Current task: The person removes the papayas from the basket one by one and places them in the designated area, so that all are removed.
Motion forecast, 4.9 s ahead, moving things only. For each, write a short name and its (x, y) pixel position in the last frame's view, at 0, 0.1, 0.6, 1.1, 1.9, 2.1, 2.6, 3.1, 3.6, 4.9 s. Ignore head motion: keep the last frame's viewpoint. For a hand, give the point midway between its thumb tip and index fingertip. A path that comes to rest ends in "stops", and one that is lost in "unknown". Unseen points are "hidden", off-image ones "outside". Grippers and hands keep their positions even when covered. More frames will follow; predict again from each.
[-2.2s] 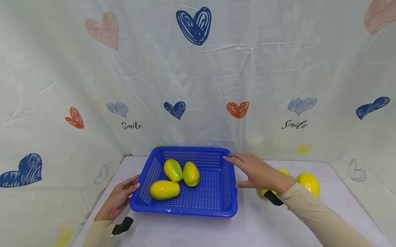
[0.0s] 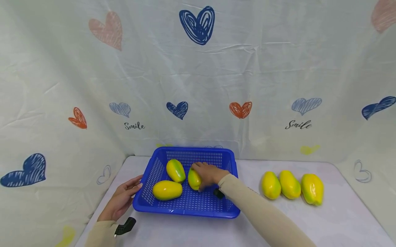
yellow-green papaya: (196, 179) (196, 180) (197, 185) (199, 187) (206, 190) (209, 183) (233, 181) (264, 192) (280, 207) (285, 215)
right hand: (192, 183) (193, 185) (193, 188) (195, 193) (201, 193) (205, 190) (229, 188) (260, 199) (275, 213) (280, 225)

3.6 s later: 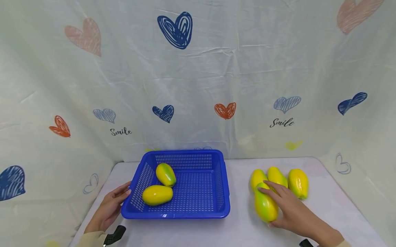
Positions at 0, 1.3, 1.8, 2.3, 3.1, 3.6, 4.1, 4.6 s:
yellow-green papaya: (266, 203) (272, 211) (272, 211) (274, 205) (274, 211) (268, 213) stops
right hand: (263, 210) (268, 221) (267, 220) (270, 220) (275, 218) (269, 218) (273, 216) (271, 207)

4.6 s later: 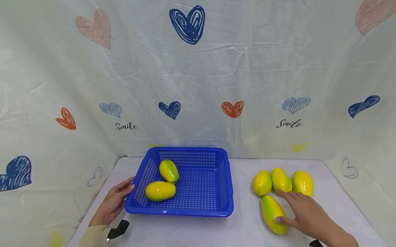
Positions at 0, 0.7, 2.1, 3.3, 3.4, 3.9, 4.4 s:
yellow-green papaya: (169, 171) (169, 171) (169, 171) (168, 172) (169, 172) (176, 174) (186, 179)
right hand: (275, 208) (242, 182) (177, 176) (164, 176) (164, 175) (171, 177) (181, 183)

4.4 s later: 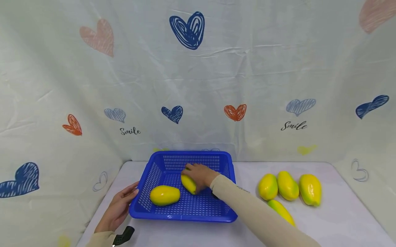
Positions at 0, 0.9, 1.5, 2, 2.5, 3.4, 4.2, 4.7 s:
yellow-green papaya: (190, 183) (198, 188) (199, 188) (198, 189) (198, 189) (219, 175) (260, 179) (287, 190)
right hand: (185, 186) (193, 192) (194, 192) (193, 193) (194, 194) (215, 179) (258, 183) (287, 196)

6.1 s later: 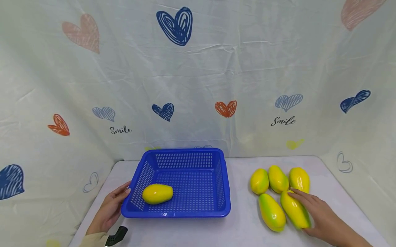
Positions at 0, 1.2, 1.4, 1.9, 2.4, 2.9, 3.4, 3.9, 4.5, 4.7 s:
right hand: (295, 216) (292, 216) (292, 216) (294, 213) (282, 197) (263, 188) (241, 182) (218, 183) (191, 183) (185, 183)

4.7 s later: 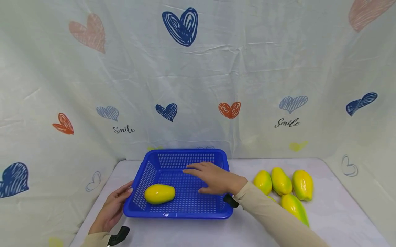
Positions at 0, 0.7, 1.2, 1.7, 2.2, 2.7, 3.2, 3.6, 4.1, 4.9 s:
yellow-green papaya: (160, 194) (160, 194) (160, 194) (159, 194) (163, 194) (170, 198) (178, 199) (190, 195) (197, 192) (207, 181)
right hand: (188, 184) (175, 188) (168, 193) (160, 199) (160, 199) (166, 201) (174, 202) (187, 199) (195, 197) (202, 183)

